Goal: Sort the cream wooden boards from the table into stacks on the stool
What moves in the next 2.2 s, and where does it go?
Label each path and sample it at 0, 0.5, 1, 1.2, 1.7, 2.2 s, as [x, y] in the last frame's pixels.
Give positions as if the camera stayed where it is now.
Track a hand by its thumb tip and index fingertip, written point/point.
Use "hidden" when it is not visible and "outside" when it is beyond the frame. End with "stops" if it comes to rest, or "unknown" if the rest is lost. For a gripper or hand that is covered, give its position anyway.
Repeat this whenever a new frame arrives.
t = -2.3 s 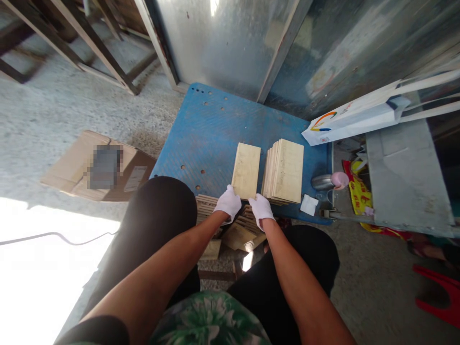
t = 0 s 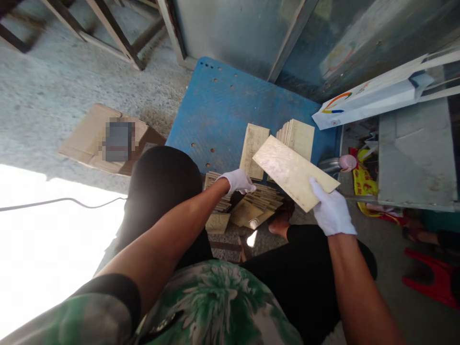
cream wooden board: [295, 172] [267, 229] [249, 223] [248, 223] [249, 218] [249, 218]
left hand: [254, 192]/[252, 193] [243, 193]/[240, 192] [246, 193]/[241, 192] [246, 193]/[242, 192] [247, 190]/[242, 190] [241, 178]/[240, 181]
right hand: [311, 182]/[311, 175] [279, 227]/[287, 226] [255, 226]/[259, 224] [255, 223]/[259, 223] [256, 212]/[260, 215] [262, 182]/[264, 179]

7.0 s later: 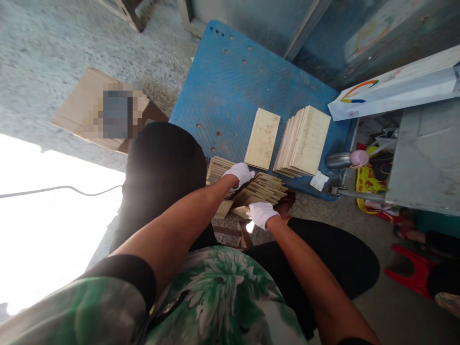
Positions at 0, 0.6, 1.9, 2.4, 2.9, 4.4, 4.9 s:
cream wooden board: [262, 139] [262, 139] [262, 137] [263, 138] [266, 133] [256, 217] [243, 214]
left hand: [256, 174]/[251, 173] [254, 169]/[252, 172] [252, 160]/[251, 158] [250, 156]/[251, 156] [260, 145]/[258, 147] [253, 157]/[252, 161] [254, 159]/[252, 163]
right hand: [247, 214]/[251, 213] [249, 198]/[252, 200] unknown

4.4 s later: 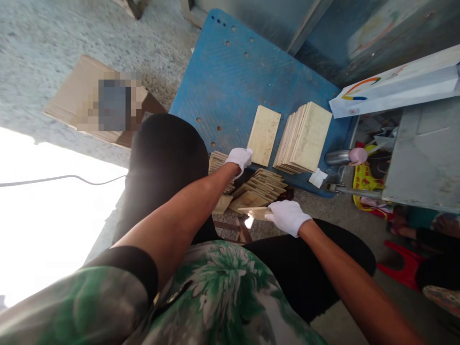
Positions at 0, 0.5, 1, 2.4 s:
cream wooden board: [256, 213] [243, 209] [245, 204] [245, 204]
left hand: [253, 153]/[253, 157] [255, 155]/[253, 159] [249, 153]/[251, 154] [253, 147]/[250, 148]
right hand: [267, 216]/[271, 214] [246, 214]/[251, 212] [249, 196]/[253, 200] [268, 153]/[268, 158]

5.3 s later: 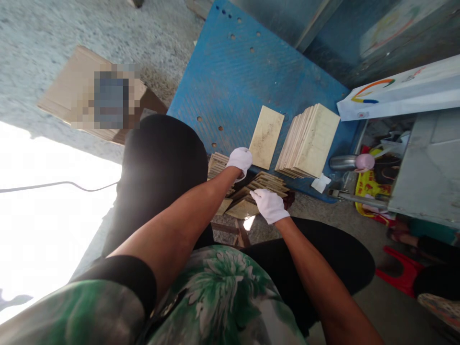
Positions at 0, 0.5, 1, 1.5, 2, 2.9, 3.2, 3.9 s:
cream wooden board: [266, 137] [266, 137] [264, 136] [265, 134] [272, 131] [303, 212] [274, 227] [239, 218]
right hand: [253, 193]/[255, 196] [266, 164]/[268, 164] [264, 161]/[264, 166] [269, 151]/[267, 155] [285, 147]/[279, 142] [333, 221]/[329, 207] [287, 226]/[291, 221] [245, 220]/[247, 218]

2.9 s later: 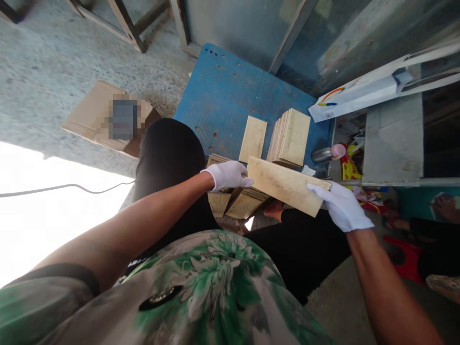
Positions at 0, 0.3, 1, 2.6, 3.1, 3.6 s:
cream wooden board: [287, 186] [268, 207] [238, 210] [235, 208] stops
left hand: [252, 185]/[246, 184] [249, 185]/[243, 182] [252, 186]/[246, 181] [252, 185]/[245, 182] [242, 169]/[240, 168] [244, 160]/[244, 159]
right hand: [311, 188]/[308, 181] [278, 205]/[282, 203] [243, 211]/[245, 210] [239, 199]/[239, 198] unknown

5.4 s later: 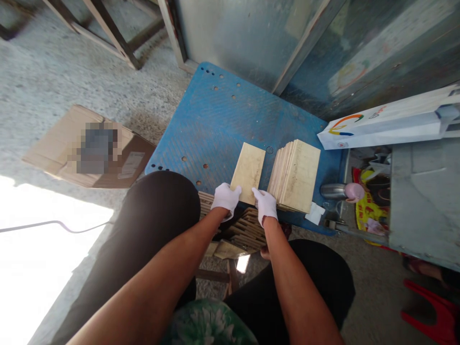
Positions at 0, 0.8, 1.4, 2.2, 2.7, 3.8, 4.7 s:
cream wooden board: [247, 172] [259, 182] [260, 204] [275, 219] [270, 327] [223, 279] [215, 265]
left hand: [240, 188]/[235, 192] [256, 186]/[251, 193] [259, 195]/[253, 199] [287, 234]/[281, 237] [241, 249]/[228, 247] [245, 243]/[237, 235] [248, 244]/[240, 236]

